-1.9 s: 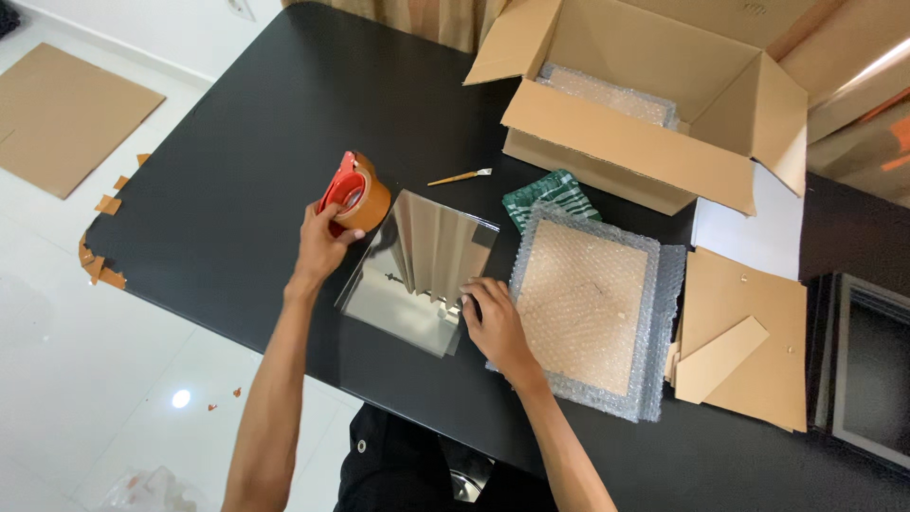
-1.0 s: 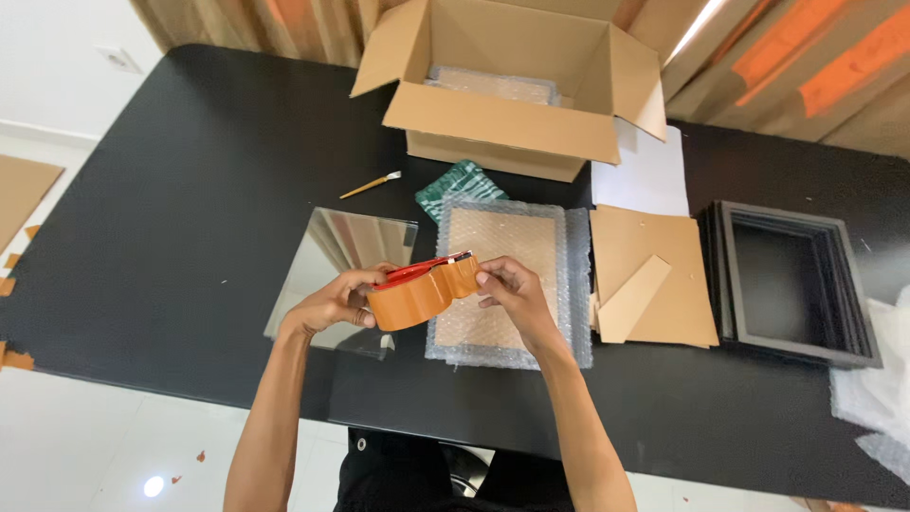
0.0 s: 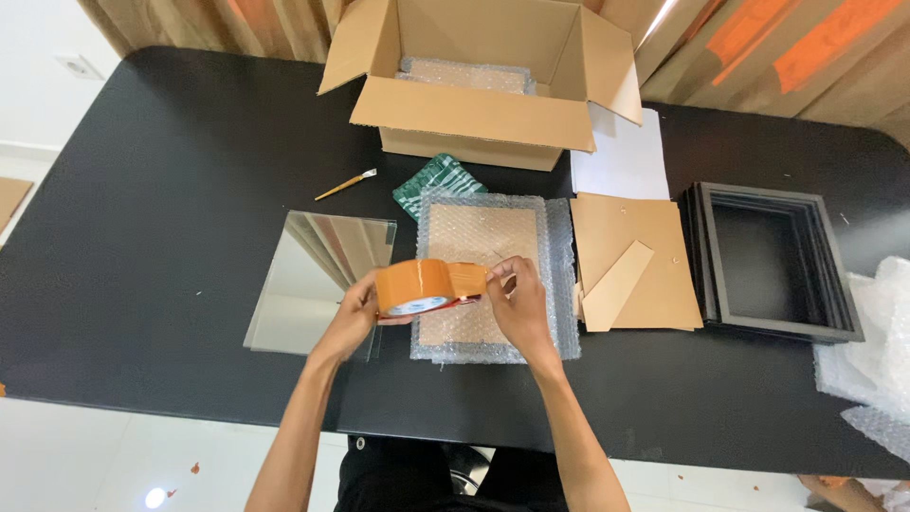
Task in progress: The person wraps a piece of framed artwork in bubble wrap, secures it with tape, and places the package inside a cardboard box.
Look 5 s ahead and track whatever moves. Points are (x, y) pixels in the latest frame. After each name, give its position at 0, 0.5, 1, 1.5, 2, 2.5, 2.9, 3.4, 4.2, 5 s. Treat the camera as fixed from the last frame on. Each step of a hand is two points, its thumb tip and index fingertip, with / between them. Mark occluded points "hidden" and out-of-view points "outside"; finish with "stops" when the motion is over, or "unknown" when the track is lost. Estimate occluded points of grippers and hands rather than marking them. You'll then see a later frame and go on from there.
red dispenser with brown tape roll: (422, 290) (421, 290) (419, 295) (426, 300) (411, 304) (408, 306) (418, 305) (438, 315) (448, 318) (459, 322)
left hand: (394, 291)/(415, 275) (375, 284)/(380, 261) (386, 292)/(404, 284) (392, 303)/(406, 288) (404, 341)/(408, 301) (376, 339)/(392, 286) (415, 339)/(397, 290) (414, 310)/(425, 296) (435, 347)/(443, 317) (451, 332)/(443, 311)
right hand: (492, 278)/(493, 277) (501, 273)/(499, 272) (494, 275)/(494, 273) (493, 263)/(496, 259) (482, 272)/(479, 247) (479, 279)/(486, 249) (477, 293)/(486, 262) (481, 270)/(493, 267) (481, 322)/(483, 255) (441, 322)/(449, 276)

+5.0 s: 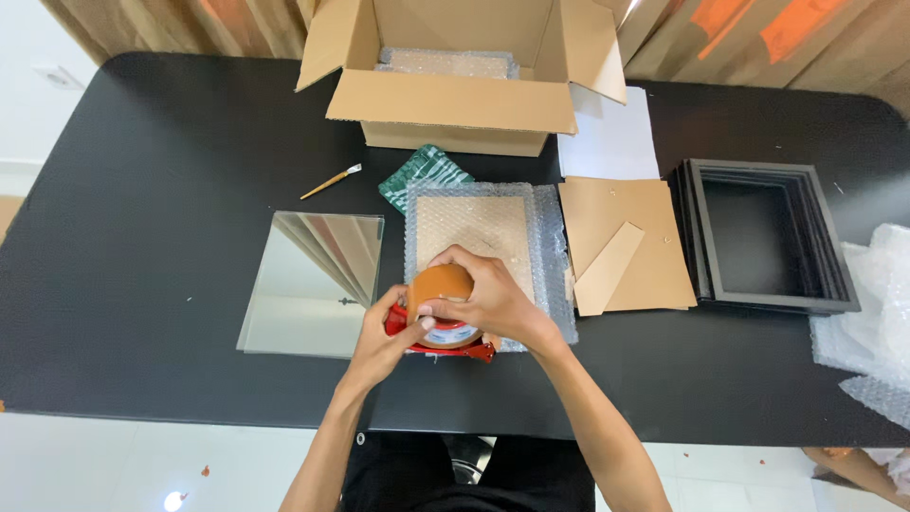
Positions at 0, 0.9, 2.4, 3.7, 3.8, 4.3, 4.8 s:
red dispenser with brown tape roll: (442, 313) (415, 316) (416, 317) (416, 251) (415, 254) (411, 267) (404, 265)
left hand: (436, 323)/(428, 302) (388, 301)/(407, 297) (366, 283)/(405, 297) (371, 214)/(400, 228) (371, 217)/(393, 231) (374, 246)/(357, 260) (363, 245)/(346, 260)
right hand: (422, 314)/(429, 267) (463, 371)/(458, 349) (474, 337)/(473, 341) (463, 289)/(455, 292) (461, 291)/(455, 296) (451, 311)/(446, 316) (447, 322)/(439, 332)

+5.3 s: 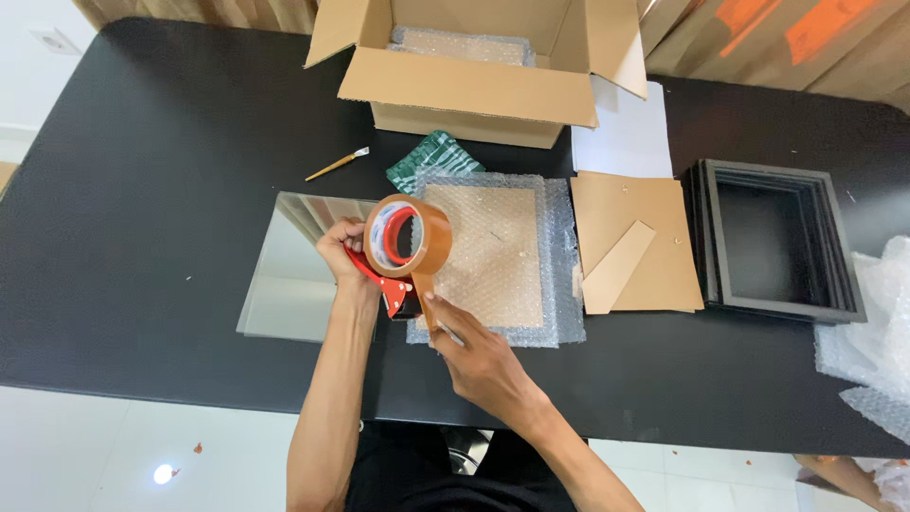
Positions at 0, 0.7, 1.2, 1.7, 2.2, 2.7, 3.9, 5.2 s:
red dispenser with brown tape roll: (404, 250) (403, 248) (385, 245) (420, 267) (436, 270) (404, 264) (372, 255) (368, 244)
left hand: (359, 229)/(342, 246) (352, 228)/(338, 248) (331, 234)/(321, 254) (359, 259)/(345, 285) (382, 259)/(381, 258) (402, 267)/(392, 255) (372, 255)/(361, 230) (362, 237)/(360, 237)
right hand: (441, 336)/(435, 341) (427, 337)/(428, 347) (415, 380)/(426, 370) (410, 325)/(470, 238) (420, 328)/(477, 229) (422, 352)/(479, 238) (472, 300)/(459, 305) (444, 298)/(445, 298)

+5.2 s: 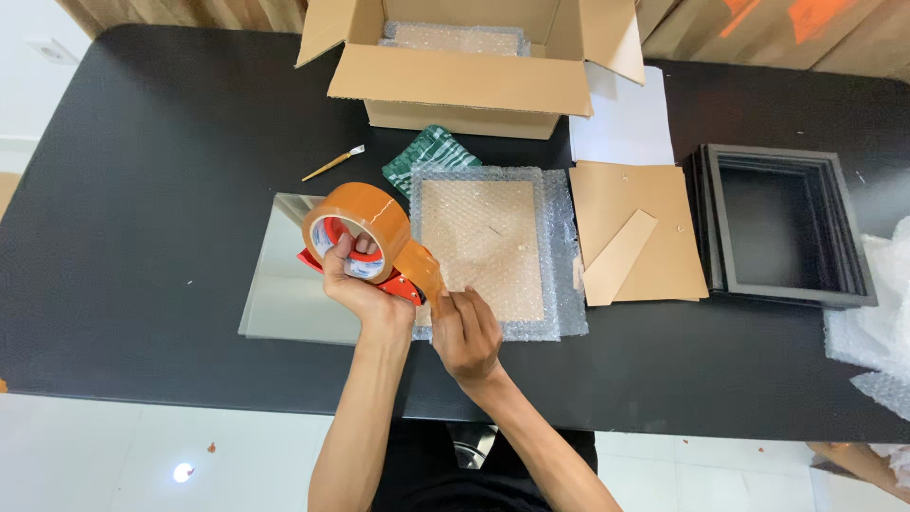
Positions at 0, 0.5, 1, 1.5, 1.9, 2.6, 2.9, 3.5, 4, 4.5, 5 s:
red dispenser with brown tape roll: (360, 242) (359, 243) (361, 232) (362, 242) (357, 222) (208, 239) (184, 247) (199, 242) (199, 253) stops
small piece of brown tape: hidden hidden hidden hidden (437, 305) (451, 317) (457, 317) (471, 319) (500, 318) (508, 301) (520, 296)
left hand: (352, 234)/(350, 235) (349, 238)/(349, 234) (352, 229)/(353, 217) (357, 238)/(358, 223) (354, 227)/(357, 210) (203, 234)/(208, 235) (187, 245)/(180, 252) (193, 246)/(176, 254) (187, 268)/(148, 263) (491, 276)/(498, 305) (512, 288)/(505, 301)
right hand: (438, 294)/(439, 293) (434, 290)/(435, 288) (431, 301)/(432, 302) (456, 285)/(454, 279) (434, 317)/(425, 317) (440, 309)/(461, 310) (449, 310)/(468, 309) (462, 315)/(481, 312) (500, 320)/(509, 309) (511, 301)/(527, 292) (535, 280)/(542, 290)

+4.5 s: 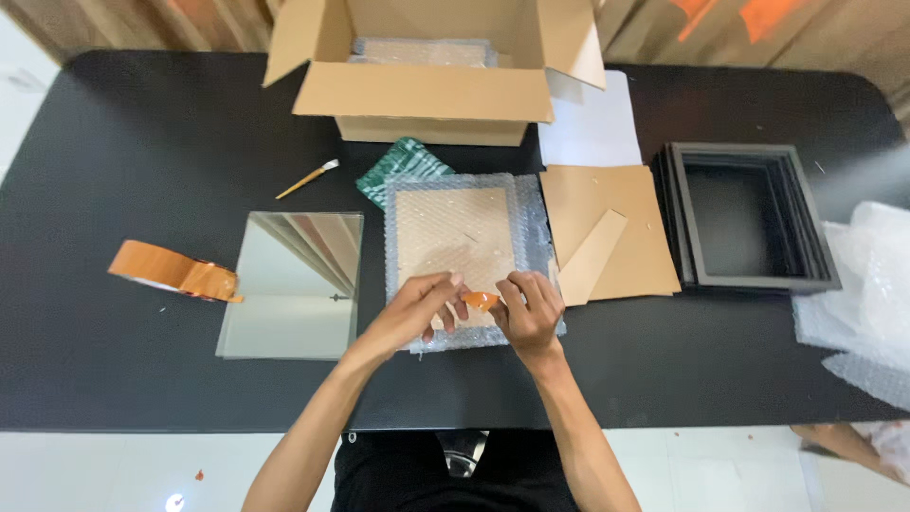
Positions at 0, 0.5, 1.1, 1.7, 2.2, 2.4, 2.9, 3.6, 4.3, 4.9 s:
small piece of brown tape: (481, 300) (493, 294) (490, 298) (486, 298) (476, 297) (480, 289) (503, 253) (544, 217) (522, 224) (499, 231)
small piece of brown tape: hidden hidden (460, 268) (467, 249) (483, 266) (477, 255) (492, 225) (518, 168) (510, 172) (502, 165)
left hand: (462, 276)/(471, 304) (484, 287)/(478, 300) (462, 268)/(462, 281) (480, 307)/(470, 264) (468, 297)/(484, 271) (474, 291)/(476, 265) (496, 254)/(491, 235) (524, 206)/(521, 178) (508, 196)/(514, 179) (516, 191)/(507, 174)
right hand: (484, 299)/(500, 290) (507, 278)/(514, 287) (505, 283)/(512, 293) (500, 289)/(511, 299) (483, 287)/(507, 300) (478, 293)/(505, 293) (501, 259)/(502, 254) (549, 220)/(551, 219) (528, 227)/(529, 225) (510, 236)/(505, 234)

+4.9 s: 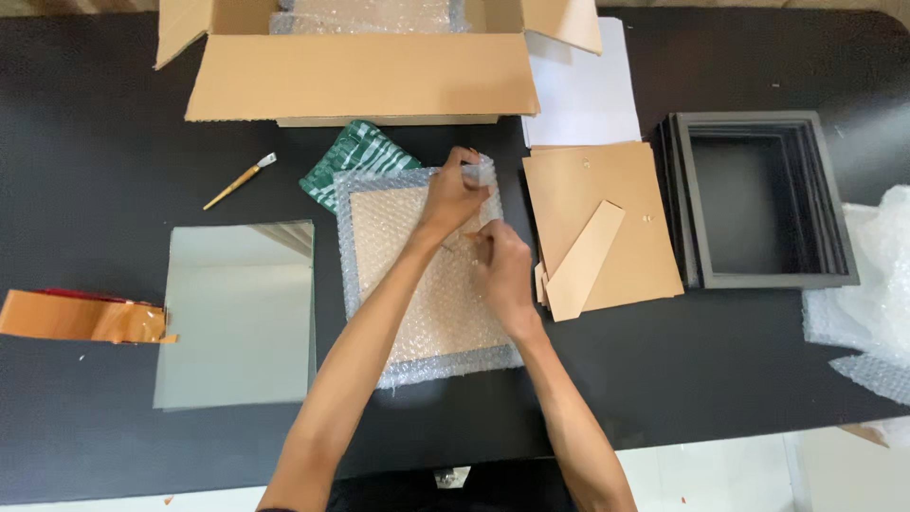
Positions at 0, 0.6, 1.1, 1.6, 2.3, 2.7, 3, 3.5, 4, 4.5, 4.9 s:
small piece of brown tape: (473, 238) (472, 203) (470, 175) stops
small piece of brown tape: (473, 152) (453, 128) (451, 130) (446, 133) (453, 133) (456, 131) (472, 186) (508, 257) (548, 262) (518, 326) (500, 335)
left hand: (492, 185)/(480, 162) (467, 190)/(456, 140) (467, 187)/(456, 136) (464, 175)/(452, 140) (459, 175)/(458, 140) (467, 172)/(460, 140) (470, 190)/(474, 175) (493, 277)/(505, 268) (562, 336)/(523, 317) (508, 358)/(496, 344) (497, 362)/(488, 358)
right hand: (487, 243)/(481, 242) (499, 180)/(494, 182) (479, 188)/(477, 187) (483, 216)/(474, 189) (478, 220)/(473, 205) (480, 224)/(476, 212) (506, 208)/(498, 198) (510, 257)/(508, 253) (549, 267)/(550, 266) (526, 324)/(525, 322) (503, 340)/(507, 342)

